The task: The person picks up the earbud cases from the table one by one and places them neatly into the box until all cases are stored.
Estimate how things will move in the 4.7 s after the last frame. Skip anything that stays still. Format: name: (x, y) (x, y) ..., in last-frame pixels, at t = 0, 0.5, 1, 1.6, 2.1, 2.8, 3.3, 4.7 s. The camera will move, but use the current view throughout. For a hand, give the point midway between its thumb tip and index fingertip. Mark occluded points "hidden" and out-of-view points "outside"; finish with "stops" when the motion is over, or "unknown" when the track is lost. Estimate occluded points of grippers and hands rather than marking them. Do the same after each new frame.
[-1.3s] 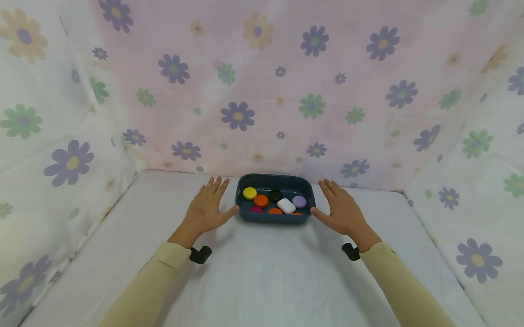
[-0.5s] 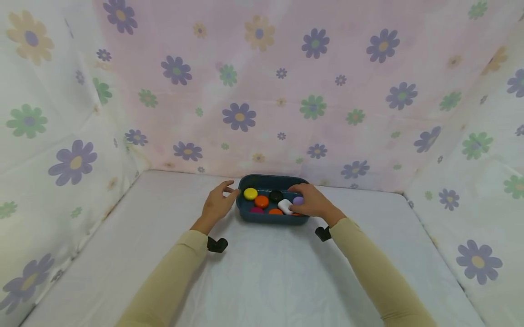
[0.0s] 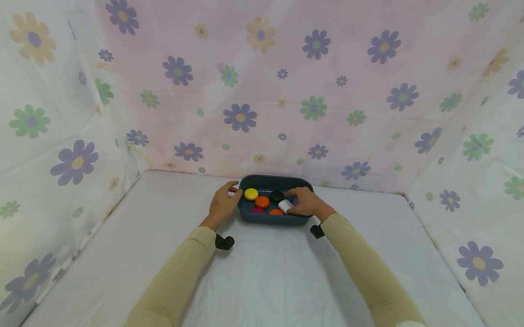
white rectangular earbud case: (286, 206) (285, 206) (285, 206) (286, 207) (286, 207) (286, 201) (278, 206) (253, 239)
right hand: (280, 203) (278, 205) (278, 206) (279, 205) (279, 208) (277, 199) (269, 204) (244, 237)

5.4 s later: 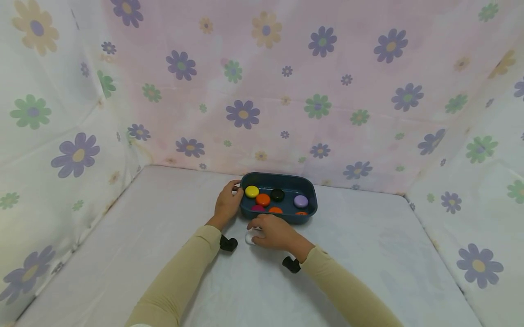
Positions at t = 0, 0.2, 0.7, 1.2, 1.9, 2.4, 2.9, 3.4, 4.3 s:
round orange earbud case: (301, 214) (301, 214) hidden hidden (299, 213) (297, 212) (294, 207) (289, 202) (277, 233)
right hand: (245, 235) (247, 230) (273, 207) (285, 210) (289, 213) (290, 214) (288, 206) (284, 200) (270, 235)

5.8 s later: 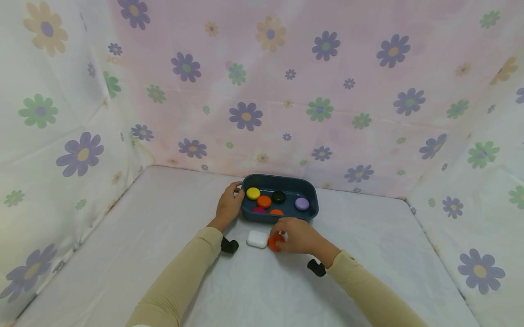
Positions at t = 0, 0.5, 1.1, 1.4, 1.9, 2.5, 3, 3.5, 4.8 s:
round orange earbud case: (277, 213) (277, 213) (277, 213) (276, 213) (276, 212) (277, 212) (279, 209) (285, 207) (297, 235)
right hand: (268, 241) (274, 210) (271, 210) (270, 212) (272, 213) (272, 212) (270, 210) (277, 207) (288, 236)

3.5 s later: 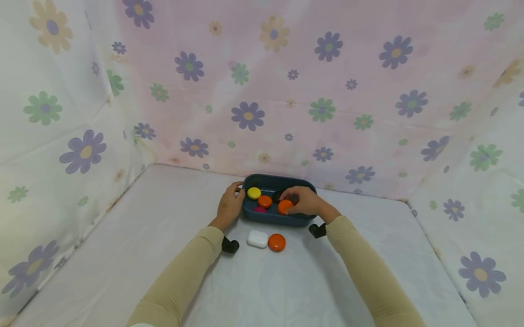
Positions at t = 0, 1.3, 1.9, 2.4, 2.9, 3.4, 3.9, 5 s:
round orange earbud case: (286, 207) (298, 235) (295, 242) stops
right hand: (278, 207) (289, 236) (287, 242) (286, 242) (289, 224) (291, 205) (290, 203) (292, 207)

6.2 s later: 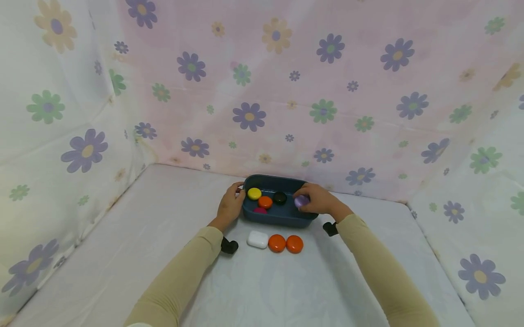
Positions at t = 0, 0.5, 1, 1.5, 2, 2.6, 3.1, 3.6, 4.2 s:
round lavender earbud case: (301, 202) (308, 210) (313, 229) (312, 240) stops
right hand: (291, 203) (296, 213) (303, 232) (301, 243) (300, 246) (297, 240) (288, 222) (270, 207) (258, 207)

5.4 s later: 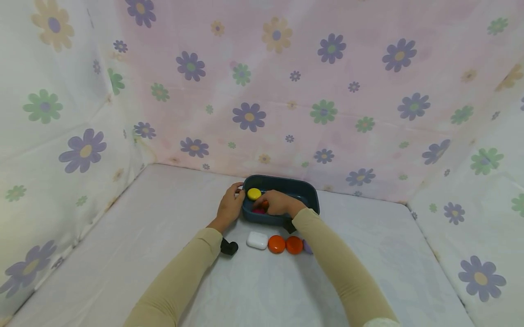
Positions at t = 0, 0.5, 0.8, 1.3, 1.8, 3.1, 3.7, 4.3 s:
round magenta earbud case: (259, 211) (261, 210) (261, 210) (262, 210) (267, 208) (271, 214) (259, 248) (259, 256)
right hand: (256, 211) (256, 210) (256, 210) (256, 210) (260, 207) (265, 212) (252, 247) (251, 255)

